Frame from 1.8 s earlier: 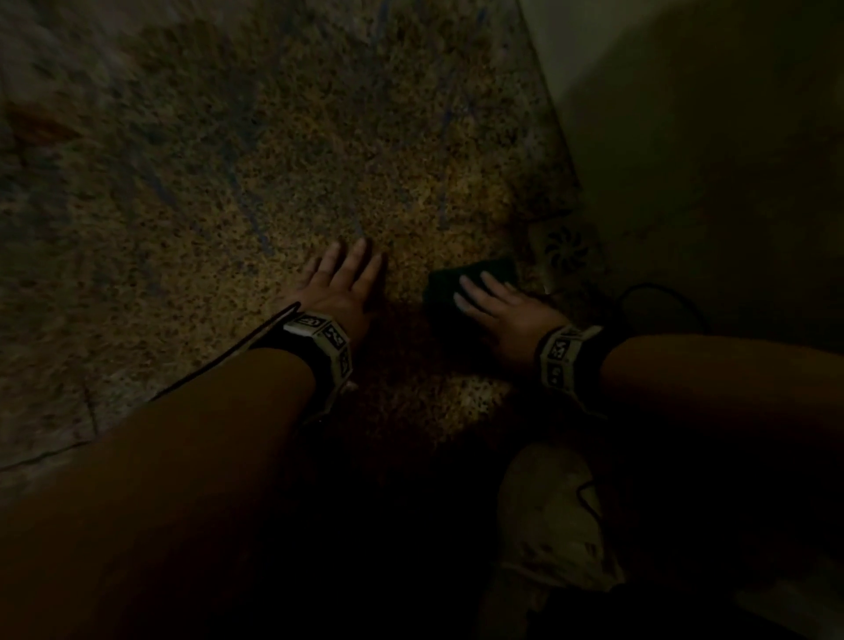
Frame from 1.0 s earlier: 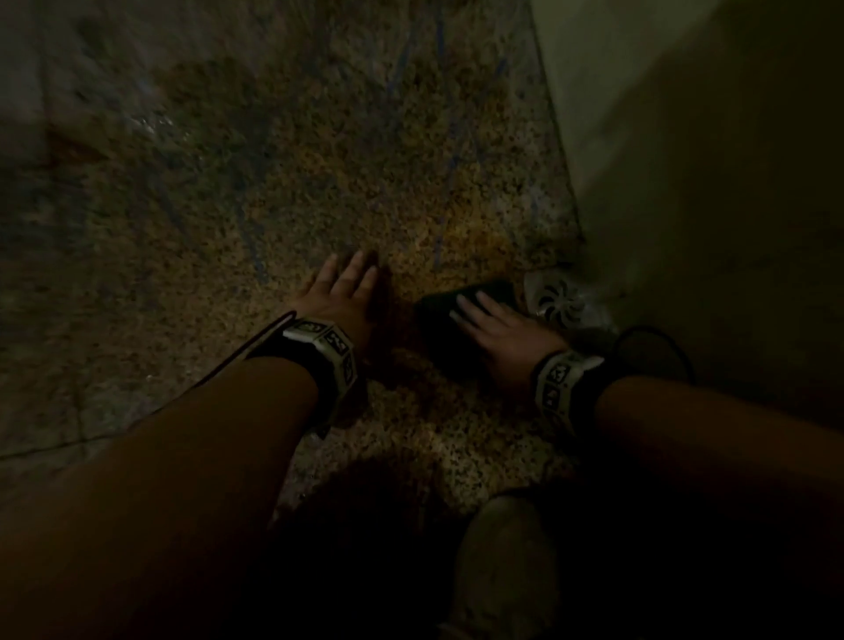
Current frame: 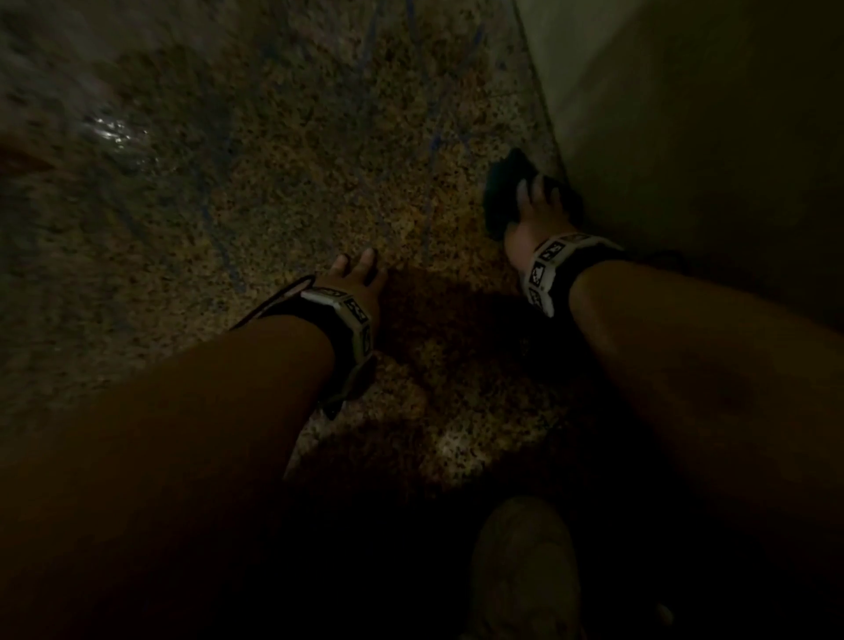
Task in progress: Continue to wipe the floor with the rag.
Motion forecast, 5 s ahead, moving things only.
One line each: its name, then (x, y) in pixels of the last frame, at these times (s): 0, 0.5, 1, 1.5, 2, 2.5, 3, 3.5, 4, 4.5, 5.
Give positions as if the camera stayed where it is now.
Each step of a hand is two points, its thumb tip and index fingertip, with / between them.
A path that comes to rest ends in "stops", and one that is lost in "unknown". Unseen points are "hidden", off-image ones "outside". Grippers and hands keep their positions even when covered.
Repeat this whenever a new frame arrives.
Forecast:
dark green rag: (522, 194) (515, 230) (488, 250) (458, 209) (418, 204) (399, 276) (345, 263) (301, 228) (265, 273) (233, 289) (187, 250)
left hand: (370, 340)/(381, 271) (369, 345)/(385, 269) (380, 336)/(386, 269) (378, 342)/(384, 270) (333, 359)/(362, 292) (249, 366)/(290, 302) (223, 376)/(289, 311) (201, 382)/(231, 322) (193, 392)/(211, 326) (160, 412)/(193, 340) (62, 422)/(125, 370)
right hand: (508, 222)/(520, 184) (528, 265)/(501, 216) (478, 292)/(469, 242) (445, 243)/(430, 203) (415, 235)/(392, 197) (409, 313)/(371, 270) (360, 304)/(319, 258) (290, 263)/(273, 213) (285, 308)/(234, 271) (251, 322)/(203, 287) (194, 289)/(161, 244)

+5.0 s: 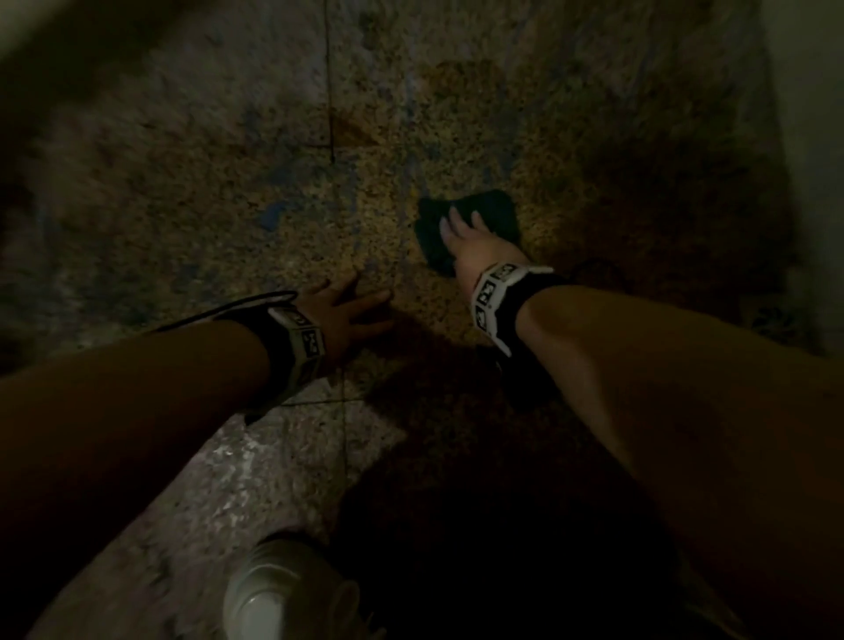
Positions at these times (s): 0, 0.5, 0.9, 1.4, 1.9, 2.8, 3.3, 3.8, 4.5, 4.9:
dark green rag: (466, 231) (438, 261) (412, 273) (374, 236) (359, 279) (314, 232) (292, 291) (261, 263) (226, 286) (227, 294)
left hand: (348, 354)/(392, 321) (335, 367)/(383, 317) (343, 327)/(360, 287) (284, 367)/(306, 314) (280, 368)/(290, 319) (267, 370)/(285, 316) (244, 365)/(272, 332) (240, 373)/(267, 341) (201, 384)/(218, 347) (258, 323)/(235, 271)
right hand: (467, 264)/(439, 222) (433, 287)/(414, 246) (422, 304)/(386, 267) (376, 258)/(344, 223) (374, 297)/(324, 271) (308, 247)/(294, 212) (310, 308)/(248, 290) (276, 282)/(219, 263) (228, 326)/(189, 293) (308, 262)/(295, 216)

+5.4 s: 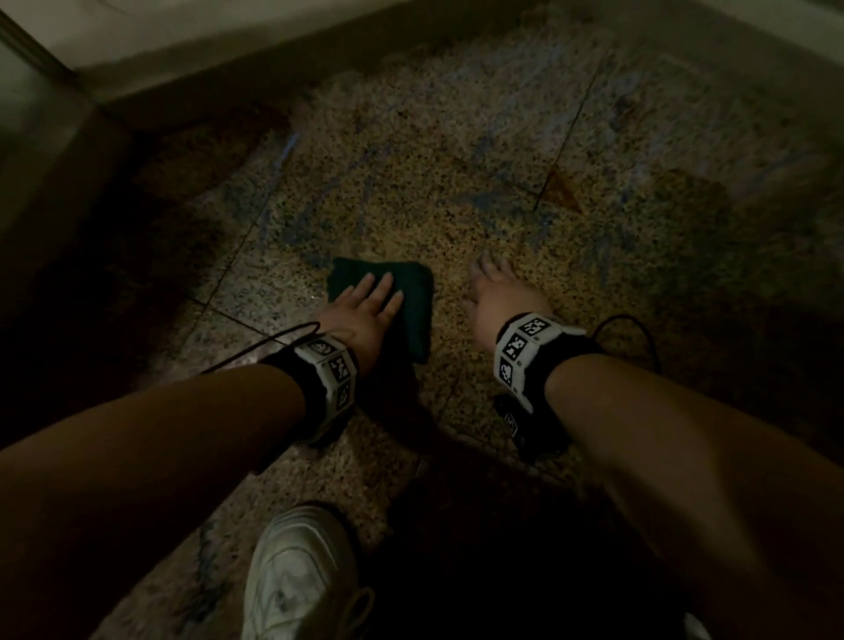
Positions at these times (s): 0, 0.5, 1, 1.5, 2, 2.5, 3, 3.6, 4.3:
dark green rag: (381, 305) (380, 259) (364, 292) (364, 233) (332, 241) (307, 262) (292, 207) (279, 241) (258, 239)
left hand: (369, 335)/(400, 287) (371, 290)/(395, 240) (349, 319)/(383, 281) (346, 261)/(385, 218) (319, 272)/(352, 225) (282, 288)/(324, 243) (273, 232)/(311, 187) (253, 265)/(295, 222) (244, 267)/(269, 219)
right hand: (465, 296)/(473, 257) (470, 299)/(465, 259) (456, 281)/(451, 242) (452, 303)/(437, 243) (422, 281)/(417, 223) (410, 255)/(413, 217) (395, 268)/(380, 214) (364, 252)/(349, 206) (360, 252)/(347, 202)

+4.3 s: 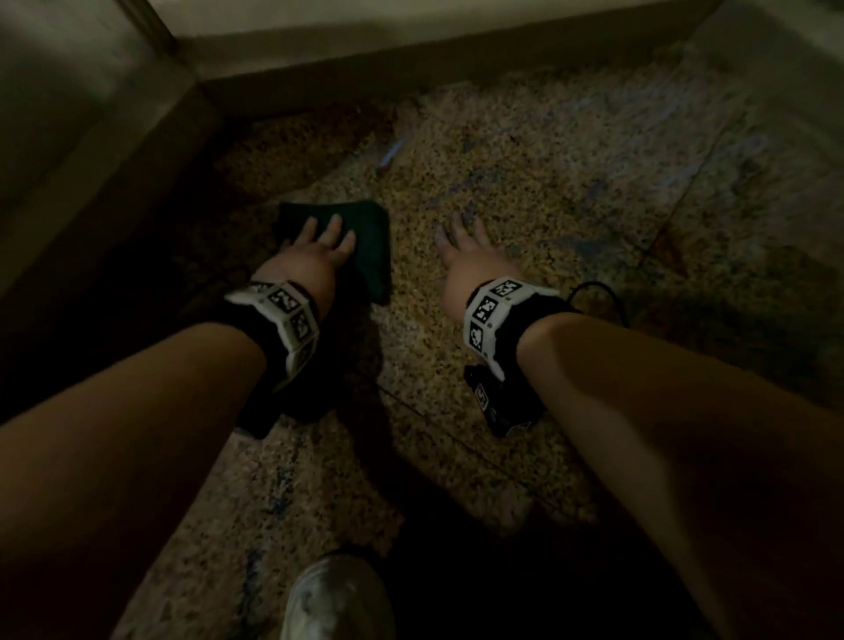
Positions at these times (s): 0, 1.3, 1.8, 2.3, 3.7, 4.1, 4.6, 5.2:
dark green rag: (336, 248) (283, 146) (318, 213) (395, 133) (442, 239) (479, 188) (480, 222) (521, 201)
left hand: (319, 277)/(350, 227) (272, 179)/(287, 129) (308, 252)/(331, 197) (379, 166)/(404, 121) (420, 263)/(462, 227) (466, 218)/(498, 171) (461, 249)/(497, 210) (506, 231)/(542, 187)
right hand: (449, 282)/(440, 225) (427, 258)/(398, 212) (473, 260)/(454, 211) (485, 252)/(452, 211) (525, 273)/(513, 235) (545, 291)/(516, 246) (543, 300)/(528, 264) (572, 332)/(544, 289)

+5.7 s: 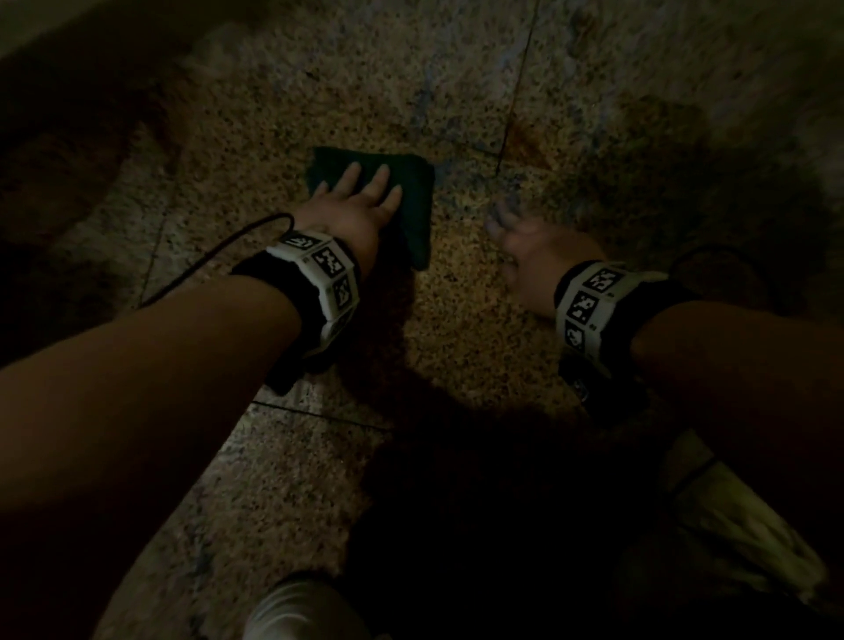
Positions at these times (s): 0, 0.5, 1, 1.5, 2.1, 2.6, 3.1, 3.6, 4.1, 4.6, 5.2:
dark green rag: (374, 202) (409, 183) (445, 195) (456, 236) (496, 205) (481, 264) (544, 210) (521, 282) (578, 234) (584, 235) (622, 256)
left hand: (355, 233)/(396, 179) (399, 217)/(433, 164) (430, 235)/(470, 175) (446, 274)/(481, 221) (491, 240)/(524, 186) (474, 306)/(503, 249) (542, 245)/(568, 191) (502, 318)/(545, 265) (564, 276)/(600, 215) (464, 324)/(436, 262) (535, 305)/(509, 237)
right hand: (508, 262)/(486, 209) (510, 279)/(487, 214) (537, 303)/(509, 234) (558, 314)/(530, 258) (562, 331)/(530, 273) (592, 346)/(555, 280) (582, 366)/(563, 310) (636, 351)/(598, 294) (640, 354)/(622, 289) (555, 289)/(542, 221) (617, 282)/(582, 244)

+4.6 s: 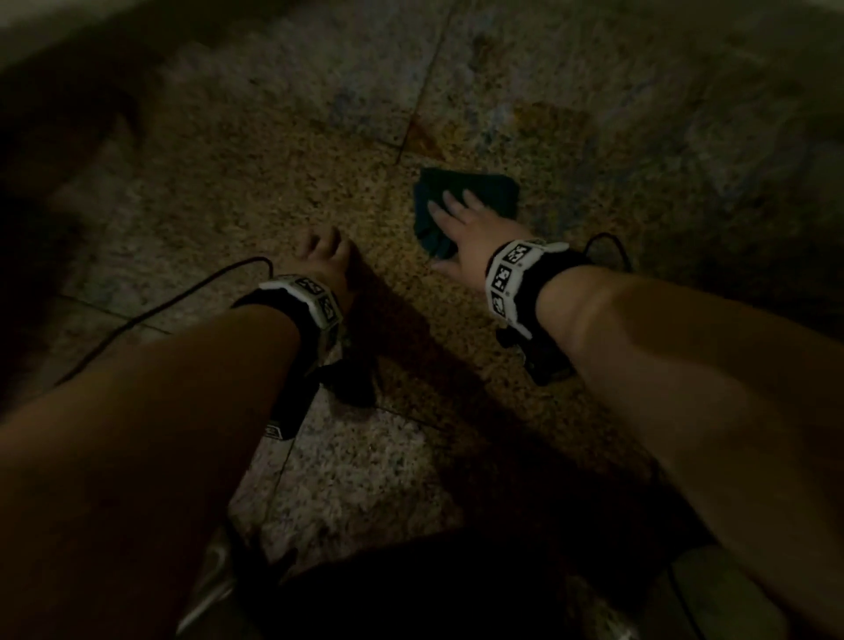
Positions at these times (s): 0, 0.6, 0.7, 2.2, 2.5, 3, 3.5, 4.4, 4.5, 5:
dark green rag: (463, 214) (507, 239) (507, 210) (570, 239) (575, 256) (614, 240) (634, 311) (670, 302) (688, 272) (692, 319)
left hand: (360, 288)/(345, 235) (422, 276)/(407, 216) (422, 278)/(413, 217) (467, 286)/(443, 228) (470, 299)/(446, 233) (513, 309)/(465, 242) (533, 297)/(536, 226) (572, 304)/(577, 239) (564, 305)/(576, 238) (584, 297)/(603, 236)
right hand: (434, 259)/(431, 201) (498, 260)/(474, 227) (493, 241)/(474, 207) (575, 263)/(541, 229) (600, 283)/(545, 248) (629, 269)/(586, 232) (662, 342)/(609, 302) (717, 342)/(651, 289) (723, 310)/(661, 256) (709, 362)/(668, 304)

